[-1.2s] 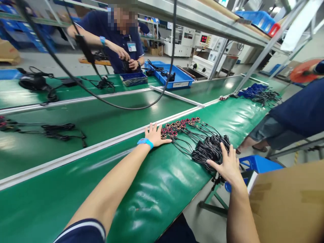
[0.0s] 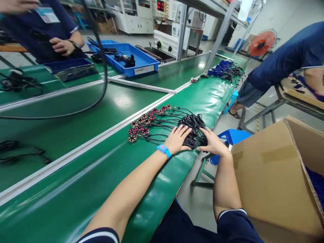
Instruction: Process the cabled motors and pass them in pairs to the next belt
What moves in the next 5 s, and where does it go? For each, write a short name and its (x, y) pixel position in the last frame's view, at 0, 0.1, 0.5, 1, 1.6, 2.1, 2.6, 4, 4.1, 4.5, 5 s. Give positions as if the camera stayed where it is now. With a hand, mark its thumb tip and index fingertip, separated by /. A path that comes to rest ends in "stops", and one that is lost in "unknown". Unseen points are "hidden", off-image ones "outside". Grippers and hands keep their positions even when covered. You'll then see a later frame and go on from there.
bunch of cabled motors: (170, 135) (165, 134) (166, 131) (168, 133) (169, 128) hidden hidden hidden hidden hidden hidden
pile of cabled motors: (182, 122) (183, 121) (181, 117) (187, 115) (185, 121) stops
red motor with black cable: (10, 160) (10, 160) (10, 160) (10, 160) (10, 160) (10, 160) outside (105, 132) (104, 134) (103, 184) (102, 201)
red motor with black cable: (8, 146) (8, 146) (8, 146) (8, 146) (8, 146) (8, 146) (7, 130) (118, 128) (117, 129) (116, 167) (119, 165)
left hand: (191, 150)/(191, 129) (191, 150)/(192, 129) (194, 143)/(194, 123) (154, 153)/(136, 141) (161, 152)/(150, 136) (157, 187)/(157, 181) (157, 182)/(155, 179) (89, 130)/(85, 127) (85, 137)/(79, 133) (81, 210)/(69, 207) (85, 229)/(80, 227)
right hand: (198, 141)/(201, 126) (197, 129)/(204, 119) (188, 116)/(189, 111) (156, 110)/(161, 102) (160, 142)/(159, 129) (64, 139)/(61, 128) (73, 130)/(77, 126) (141, 135)/(145, 134) (144, 133)/(147, 131) (147, 146)/(150, 142) (93, 218)/(78, 212)

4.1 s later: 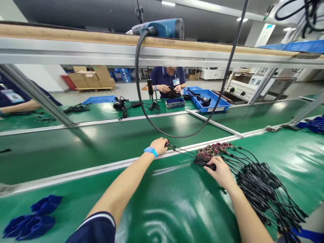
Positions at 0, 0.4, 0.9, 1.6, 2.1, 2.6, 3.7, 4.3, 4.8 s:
red motor with black cable: (187, 155) (177, 194) (174, 207) (169, 210) (167, 209) (169, 207) (173, 203) stops
red motor with black cable: (188, 152) (179, 183) (179, 181) (179, 181) (179, 181) (179, 181) (177, 186) (175, 186) (173, 185)
left hand: (168, 147)/(167, 143) (151, 200)/(147, 191) (149, 217)/(147, 213) (150, 227)/(144, 219) (145, 229)/(142, 213) (149, 219)/(145, 205) (146, 208)/(143, 198) (147, 200)/(147, 201) (142, 211)/(140, 207)
right hand: (206, 166)/(209, 165) (206, 181)/(208, 177) (159, 214)/(154, 201) (154, 225)/(156, 217) (163, 202)/(157, 194) (156, 187)/(154, 185) (154, 196)/(148, 188) (153, 197)/(150, 184) (157, 193)/(156, 189)

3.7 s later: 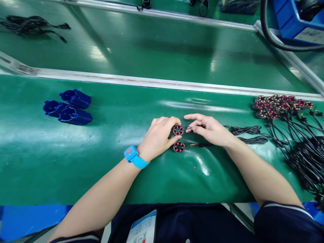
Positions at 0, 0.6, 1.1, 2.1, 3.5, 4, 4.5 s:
red motor with black cable: (215, 144) (215, 144) (215, 144) (207, 123) (211, 123) stops
red motor with black cable: (215, 128) (214, 127) (214, 126) (207, 111) (211, 112) stops
blue plastic housing: (76, 99) (76, 99) (76, 99) (76, 99) hidden (168, 145) (180, 150)
red motor with black cable: hidden hidden hidden hidden (278, 131) outside (227, 164)
left hand: (180, 135)/(179, 127) (183, 130)/(182, 130) (178, 137)/(175, 133) (171, 127)/(174, 123) unknown
right hand: (192, 129)/(184, 119) (192, 129)/(188, 114) (200, 127)/(198, 123) (229, 126)/(231, 119) (254, 105)/(256, 104) unknown

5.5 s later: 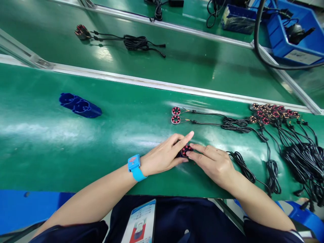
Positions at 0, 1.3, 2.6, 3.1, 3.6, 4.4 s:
blue plastic housing: (184, 152) (182, 149) (178, 148) (177, 147) (179, 147) (186, 148)
left hand: (187, 160)/(193, 132) (186, 156)/(184, 146) (183, 155)/(176, 145) (181, 153)/(177, 142) (183, 150)/(183, 142) (180, 152)/(186, 147)
right hand: (195, 157)/(188, 154) (196, 148)/(195, 142) (183, 150)/(188, 142) (183, 152)/(181, 146) (182, 151)/(179, 145) (183, 151)/(186, 145)

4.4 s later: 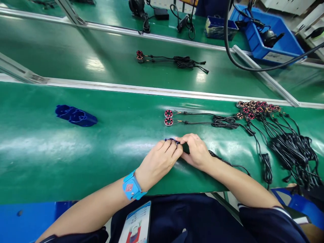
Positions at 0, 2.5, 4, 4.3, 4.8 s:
blue plastic housing: (178, 146) (306, 127) hidden hidden (294, 116)
red motor with black cable: (210, 153) outside hidden hidden hidden
red motor with black cable: (170, 62) (170, 62) (201, 67) (203, 91) (200, 97)
red motor with black cable: (170, 58) (170, 58) (200, 69) (202, 94) (201, 101)
left hand: (173, 151)/(179, 146) (196, 157)/(199, 147) (171, 87)/(168, 84) (172, 106)/(168, 104) (169, 109)/(168, 109)
right hand: (177, 149)/(179, 144) (308, 120)/(314, 123) (223, 81)/(222, 79) (231, 101)/(228, 97) (185, 105)/(183, 105)

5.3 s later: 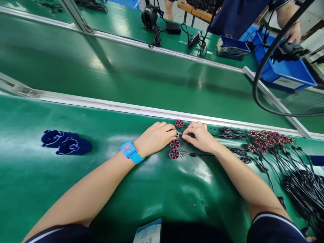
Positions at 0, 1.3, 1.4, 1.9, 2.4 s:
left hand: (175, 137)/(173, 136) (176, 127)/(177, 126) (177, 127)/(178, 126) (176, 127)/(177, 126) (176, 130)/(179, 128)
right hand: (182, 136)/(183, 137) (187, 124)/(186, 127) (186, 124)/(186, 127) (195, 119)/(190, 117) unknown

